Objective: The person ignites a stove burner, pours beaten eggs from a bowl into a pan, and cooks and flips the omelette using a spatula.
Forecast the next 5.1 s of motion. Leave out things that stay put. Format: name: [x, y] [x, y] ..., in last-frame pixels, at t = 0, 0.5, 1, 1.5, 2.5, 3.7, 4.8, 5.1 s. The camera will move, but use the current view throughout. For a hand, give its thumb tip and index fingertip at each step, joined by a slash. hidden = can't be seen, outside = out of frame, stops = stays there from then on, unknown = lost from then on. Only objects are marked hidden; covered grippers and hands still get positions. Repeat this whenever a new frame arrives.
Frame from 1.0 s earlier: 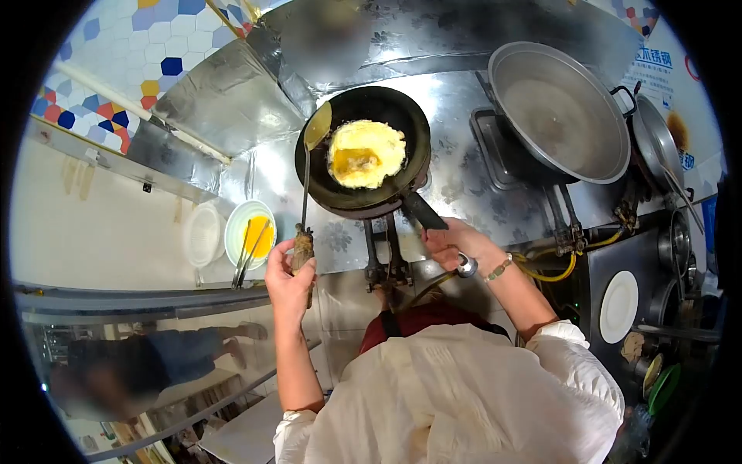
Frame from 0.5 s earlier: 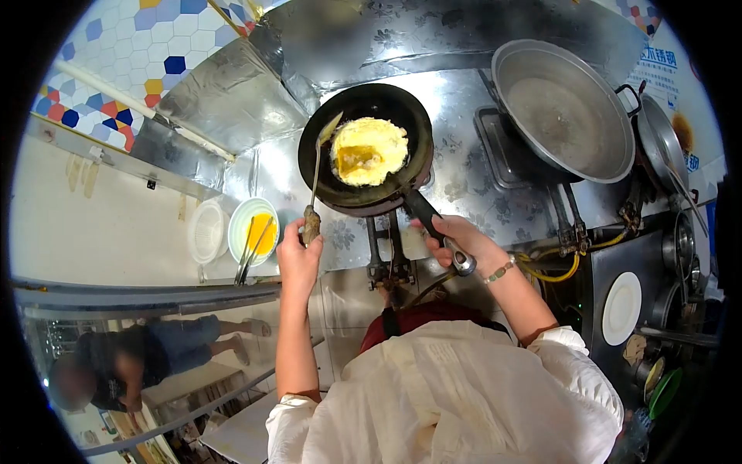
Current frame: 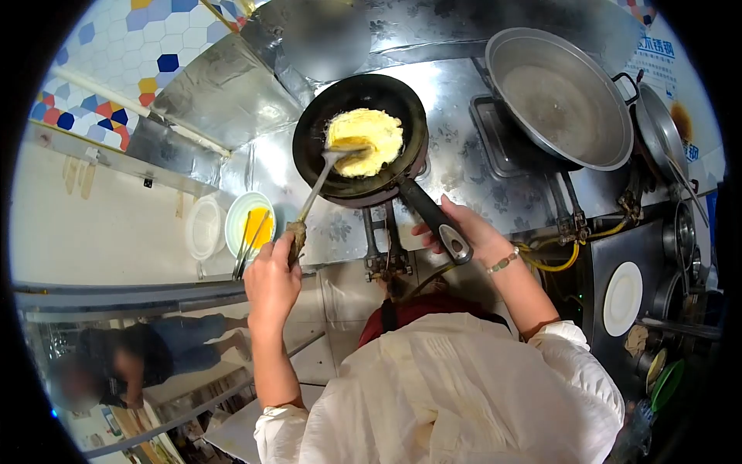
long metal spatula with wrapped handle: [312, 197] [323, 203] [313, 200] [333, 201] [271, 173] [299, 186] [348, 185] [325, 182]
black frying pan: [361, 138] [361, 138] [361, 138] [358, 137] [347, 118] [353, 136] [363, 132] [363, 132]
yellow omelette: [364, 143] [366, 141] [361, 143] [362, 141] [349, 109] [351, 137] [371, 128] [369, 128]
left hand: [293, 263]/[290, 236] [298, 273]/[299, 247] [296, 274]/[292, 246] [309, 265]/[311, 239] [274, 265]/[256, 241] [297, 255]/[285, 232] [313, 244]/[320, 220] [292, 250]/[297, 226]
right hand: [444, 196]/[422, 215] [452, 201]/[425, 219] [436, 192]/[410, 216] [426, 208]/[410, 217] [457, 188]/[425, 192] [447, 204]/[421, 205] [466, 181]/[442, 211] [469, 178]/[445, 202]

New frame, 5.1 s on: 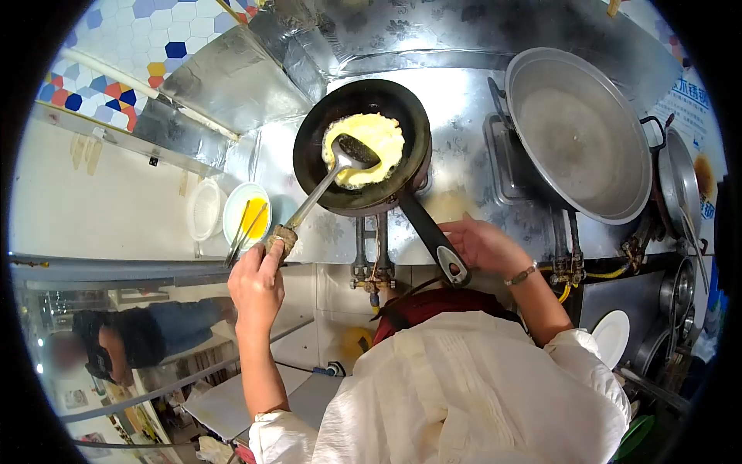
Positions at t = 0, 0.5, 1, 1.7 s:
long metal spatula with wrapped handle: [311, 201] [311, 217] [319, 222] [311, 197]
left hand: [272, 264]/[279, 243] [278, 287]/[280, 258] [289, 290]/[290, 263] [286, 268]/[283, 240]
right hand: [462, 212]/[434, 231] [442, 214]/[419, 234] [445, 217]/[419, 239] [447, 219]/[418, 239]

